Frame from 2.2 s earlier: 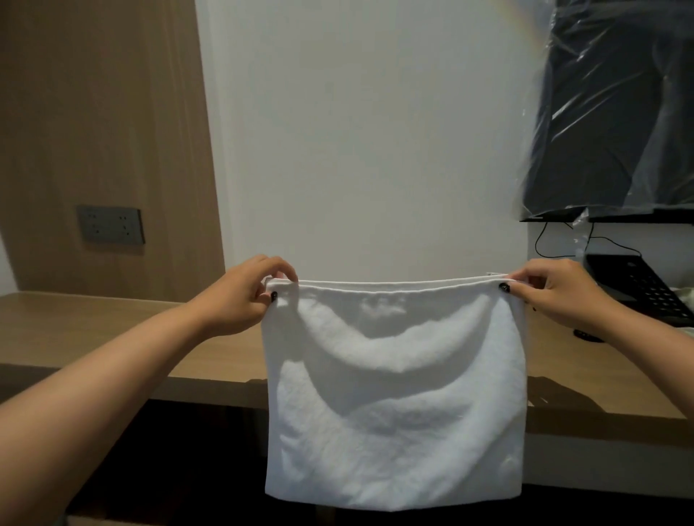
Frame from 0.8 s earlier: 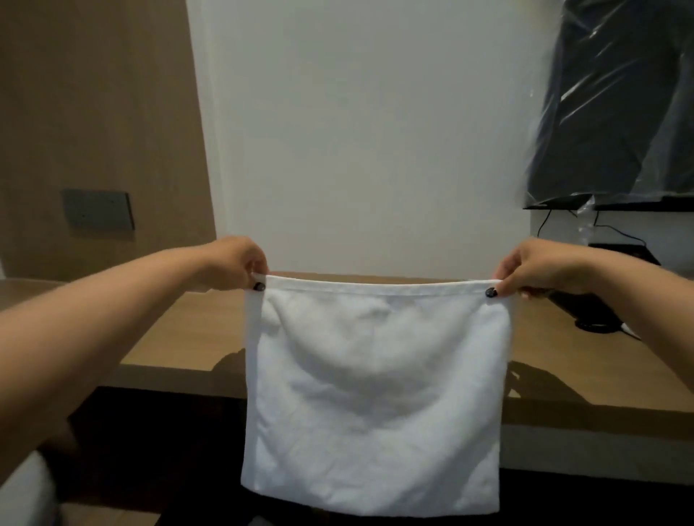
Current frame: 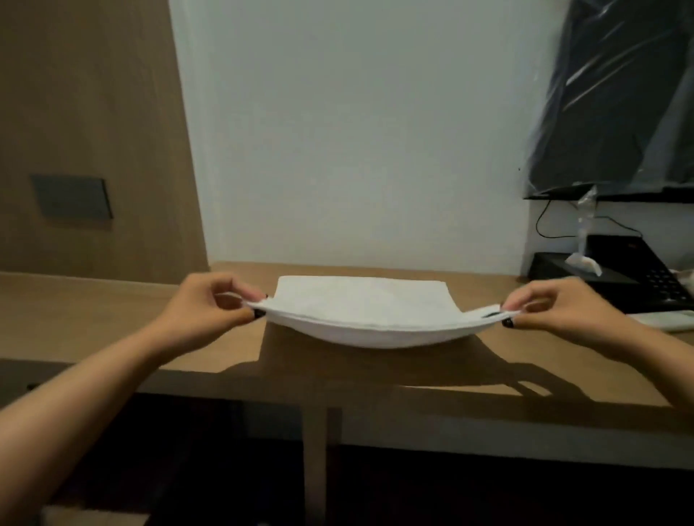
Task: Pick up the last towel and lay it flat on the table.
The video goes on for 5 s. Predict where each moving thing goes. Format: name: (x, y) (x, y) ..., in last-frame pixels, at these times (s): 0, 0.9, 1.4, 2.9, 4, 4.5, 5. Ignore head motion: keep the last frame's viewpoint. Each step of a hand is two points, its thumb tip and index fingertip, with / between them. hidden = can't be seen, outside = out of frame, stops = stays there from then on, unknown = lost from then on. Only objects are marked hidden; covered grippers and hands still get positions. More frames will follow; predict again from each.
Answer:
white towel: (371, 312) (365, 346) (371, 349) (359, 342) (384, 363) (392, 367) (398, 353)
left hand: (257, 314)/(259, 304) (339, 302)/(339, 293) (347, 344)/(329, 317) (344, 322)/(328, 300) (320, 381)/(286, 355) (339, 348)/(317, 322) (337, 321)/(323, 299)
right hand: (506, 321)/(502, 316) (394, 300)/(387, 290) (389, 338)/(405, 316) (361, 304)/(365, 293) (431, 365)/(439, 339) (401, 350)/(394, 324) (367, 320)/(369, 300)

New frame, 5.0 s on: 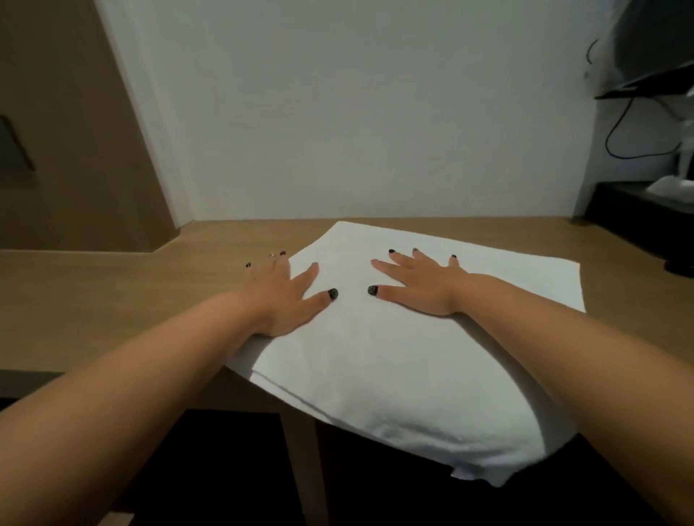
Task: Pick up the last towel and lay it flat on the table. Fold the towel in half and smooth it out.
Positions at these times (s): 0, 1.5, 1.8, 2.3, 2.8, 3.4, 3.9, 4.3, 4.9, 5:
white towel: (418, 331) (342, 328) (351, 331) (356, 318) (377, 349) (352, 286) (358, 290) (360, 235) (338, 216) (338, 219)
left hand: (330, 290)/(314, 261) (186, 415)/(221, 349) (221, 440)/(249, 369) (205, 392)/(232, 354) (177, 319)/(186, 346) (246, 248)/(242, 262) (272, 245)/(264, 260) (218, 180)/(225, 193) (70, 90)/(113, 108) (81, 92)/(117, 102)
right hand: (373, 287)/(375, 258) (375, 350)/(377, 294) (511, 443)/(474, 338) (584, 391)/(547, 355) (619, 332)/(632, 363) (435, 231)/(442, 238) (448, 204)/(449, 221) (519, 137)/(515, 153) (611, 57)/(611, 65) (619, 58)/(609, 70)

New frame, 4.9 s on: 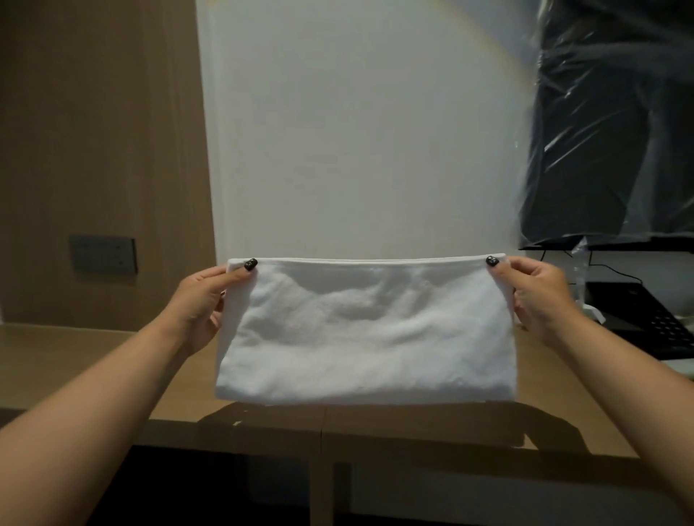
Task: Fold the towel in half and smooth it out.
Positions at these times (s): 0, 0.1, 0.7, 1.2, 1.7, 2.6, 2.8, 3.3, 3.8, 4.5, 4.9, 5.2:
white towel: (367, 330) (366, 330) (370, 401) (356, 394) (362, 388) (362, 388) (362, 388) (363, 391) (370, 423) (394, 468) (358, 380) (329, 320)
left hand: (253, 268)/(258, 269) (256, 268)/(261, 267) (280, 345)/(281, 345) (283, 348)/(277, 347) (325, 371)/(312, 353) (339, 389)/(322, 364) (311, 390)/(291, 368) (285, 382)/(267, 384) (287, 396)/(271, 401) (296, 417)/(285, 424) (277, 335)/(276, 348) (262, 282)/(261, 292)
right hand: (485, 261)/(485, 264) (490, 260)/(487, 264) (449, 339)/(450, 344) (427, 344)/(429, 341) (346, 371)/(355, 352) (360, 387)/(372, 363) (399, 388)/(416, 363) (445, 367)/(463, 373) (461, 392)/(474, 394) (493, 380)/(501, 388) (438, 316)/(445, 325) (396, 274)/(403, 283)

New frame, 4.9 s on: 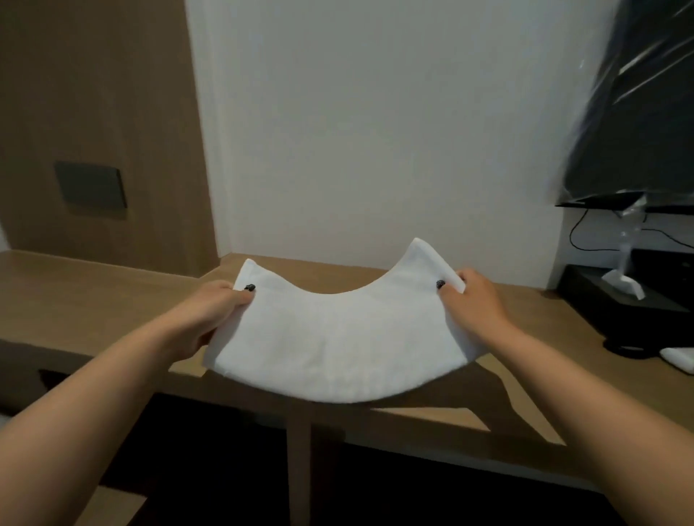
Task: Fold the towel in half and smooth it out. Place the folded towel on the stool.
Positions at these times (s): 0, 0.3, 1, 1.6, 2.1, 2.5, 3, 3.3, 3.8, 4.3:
white towel: (342, 345) (320, 275) (190, 141) outside hidden hidden hidden hidden hidden hidden
left hand: (256, 290)/(254, 304) (247, 228)/(246, 238) (68, 73)/(57, 88) outside unknown
right hand: (443, 281)/(449, 292) (403, 227)/(410, 238) (282, 92)/(288, 106) outside outside unknown

